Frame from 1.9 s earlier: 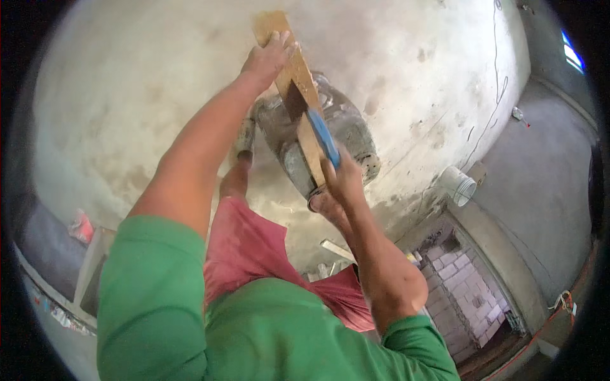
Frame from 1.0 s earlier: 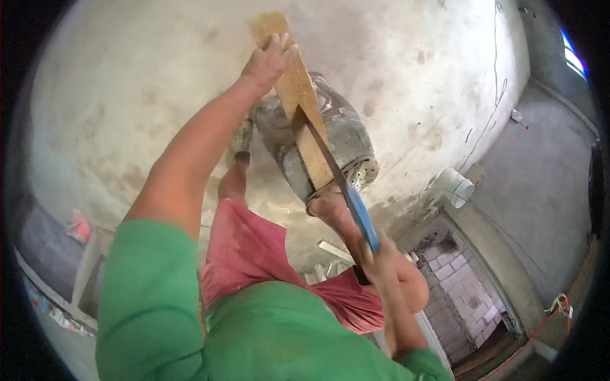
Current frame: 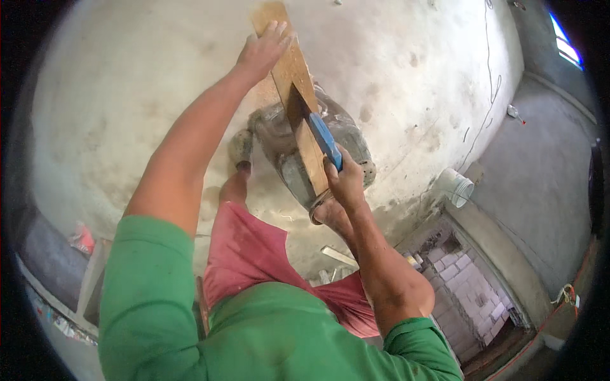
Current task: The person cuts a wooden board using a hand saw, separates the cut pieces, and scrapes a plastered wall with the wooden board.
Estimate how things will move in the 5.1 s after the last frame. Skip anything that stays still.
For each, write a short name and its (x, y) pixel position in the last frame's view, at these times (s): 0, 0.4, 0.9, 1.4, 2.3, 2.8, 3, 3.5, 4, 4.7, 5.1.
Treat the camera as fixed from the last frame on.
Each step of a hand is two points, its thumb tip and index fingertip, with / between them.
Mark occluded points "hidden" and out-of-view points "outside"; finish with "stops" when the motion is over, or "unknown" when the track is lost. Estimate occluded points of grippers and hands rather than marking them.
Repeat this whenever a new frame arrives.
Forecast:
hand saw with blue handle: (312, 118) (305, 116) (302, 112) (330, 157) (332, 167) (308, 122) (338, 185) (336, 199) (337, 195) stops
long wooden board: (295, 81) (295, 79) (293, 82) (292, 89) (292, 90) (293, 85) (294, 91) (291, 91) (294, 88) (306, 99) (298, 91)
left hand: (267, 53)/(292, 33) (270, 78)/(297, 61) (289, 55)/(257, 55) (288, 56)/(266, 53) (288, 58)/(269, 53) (291, 58)/(274, 52) (287, 58)/(271, 55) (244, 17)/(251, 23) (275, 38)/(264, 38) (301, 61)/(257, 35) outside
right hand: (330, 162)/(336, 148) (321, 159)/(326, 142) (317, 151)/(321, 137) (351, 211)/(352, 193) (355, 225)/(359, 203) (326, 173)/(330, 156) (359, 248)/(364, 226) (352, 250)/(357, 229) (353, 247)/(358, 225) stops

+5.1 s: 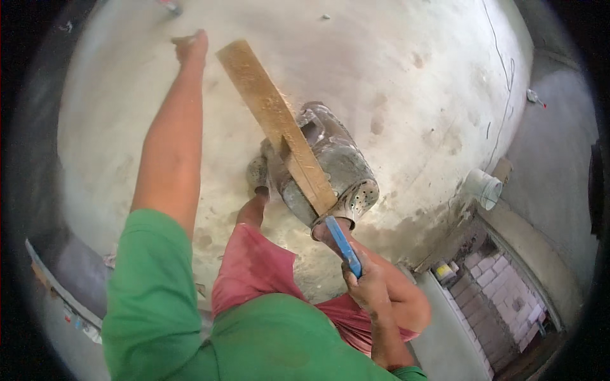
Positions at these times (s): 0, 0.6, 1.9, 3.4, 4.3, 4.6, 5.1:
hand saw with blue handle: (328, 217) (333, 214) (333, 220) (300, 161) (318, 196) (302, 159) (295, 144)
left hand: (209, 29)/(175, 39) (270, 90)/(255, 89) (277, 89)/(259, 89) (279, 90)/(263, 89) (283, 91)/(266, 88) (283, 89)/(273, 87) (275, 89)/(266, 89)
right hand: (344, 267)/(351, 246) (374, 279)/(376, 262) (358, 282)/(363, 265) (322, 208)/(326, 189) (338, 246)/(342, 225) (324, 213)/(329, 195) (314, 187)/(319, 174)

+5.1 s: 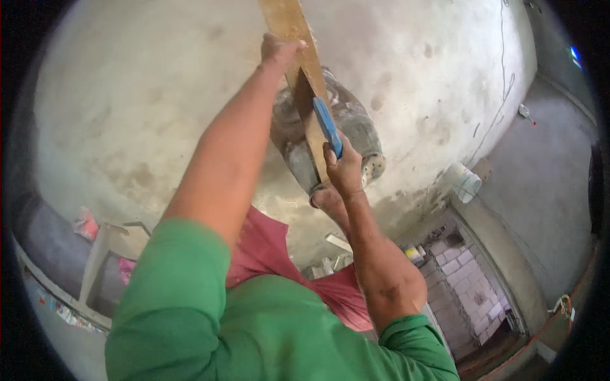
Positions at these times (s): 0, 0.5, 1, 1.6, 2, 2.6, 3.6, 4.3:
hand saw with blue handle: (315, 103) (317, 110) (339, 152) (334, 141) (352, 190) (321, 101) (346, 164) (357, 188)
left hand: (294, 43)/(283, 41) (303, 47)/(281, 41) (303, 47)/(284, 41) (303, 43)/(287, 42) (305, 47)/(281, 42) (302, 28)/(287, 23) (300, 33)/(292, 34) (300, 37)/(294, 35)
right hand: (330, 152)/(336, 139) (332, 160)/(339, 145) (354, 203)/(356, 190) (352, 192)/(355, 179) (375, 259)/(378, 239) (339, 144)/(345, 128) (370, 232)/(375, 209) (385, 257)/(386, 237)

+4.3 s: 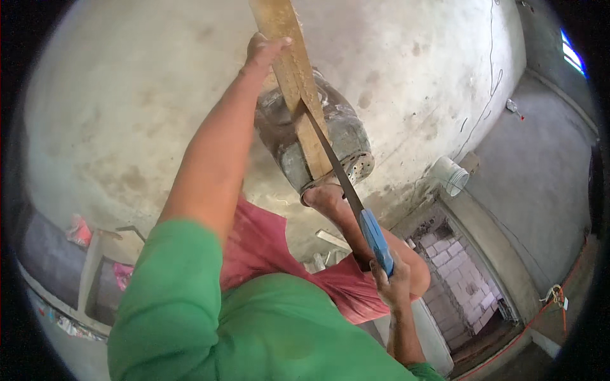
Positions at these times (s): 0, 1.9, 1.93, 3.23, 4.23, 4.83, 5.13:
hand saw with blue handle: (348, 189) (335, 165) (342, 181) (347, 185) (337, 165) (345, 179) (313, 126)
left hand: (291, 40)/(285, 39) (295, 56)/(287, 54) (294, 56)/(286, 53) (291, 45)/(279, 38) stops
right hand: (376, 253)/(377, 235) (329, 175)/(334, 159) (332, 180)/(338, 163) (364, 229)/(366, 214) (357, 219)/(360, 202) (365, 236)/(370, 217) (334, 177)/(339, 161)

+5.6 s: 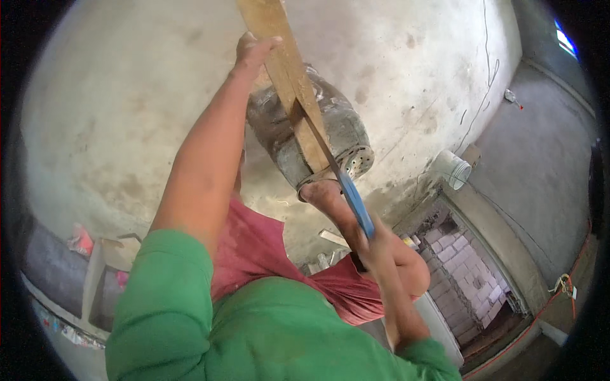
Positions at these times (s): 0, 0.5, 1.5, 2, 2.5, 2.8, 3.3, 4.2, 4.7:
hand saw with blue handle: (336, 171) (349, 194) (473, 245) (413, 201) (411, 234) (394, 249) (396, 233) (408, 243) (410, 231)
long wooden board: (289, 76) (290, 78) (290, 73) (267, 111) (324, 90) (294, 122) (304, 137) (317, 149) (317, 149)
left hand: (284, 37)/(270, 33) (281, 40)/(270, 38) outside/(261, 2) (220, 17)/(228, 17) (334, 93)/(326, 79) (339, 150)/(340, 143) (339, 163)/(347, 152) (438, 355)/(441, 359) (409, 318)/(410, 312)
right hand: (355, 218)/(358, 199) (372, 250)/(375, 231) (448, 311)/(443, 313) (411, 254)/(408, 256) (401, 266)/(398, 267) (387, 277)/(385, 278) (387, 268)/(385, 269) (397, 270)/(393, 269) (391, 265)/(387, 265)

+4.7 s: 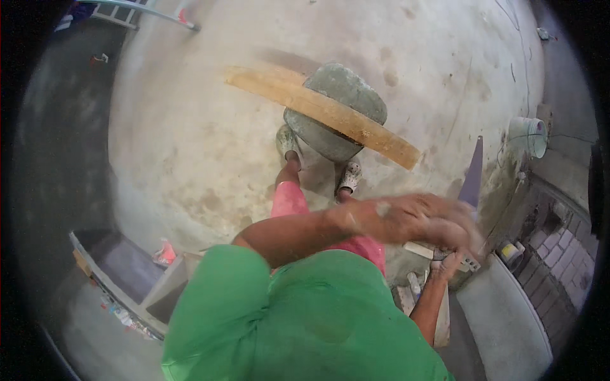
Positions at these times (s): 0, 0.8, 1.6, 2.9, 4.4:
hand saw with blue handle: (471, 183) (386, 252) (469, 251) (476, 55) (287, 82)
long wooden board: (324, 109) (324, 109) (326, 108) (314, 100) (328, 115)
left hand: (434, 252)/(446, 250) (235, 88)/(217, 89) (268, 85)/(262, 79) (249, 73)/(247, 75) (286, 87)/(294, 95)
right hand: (460, 238)/(454, 239) (383, 268)/(387, 272) (429, 287)/(427, 290) (495, 139)/(505, 155) (324, 105)/(323, 91)

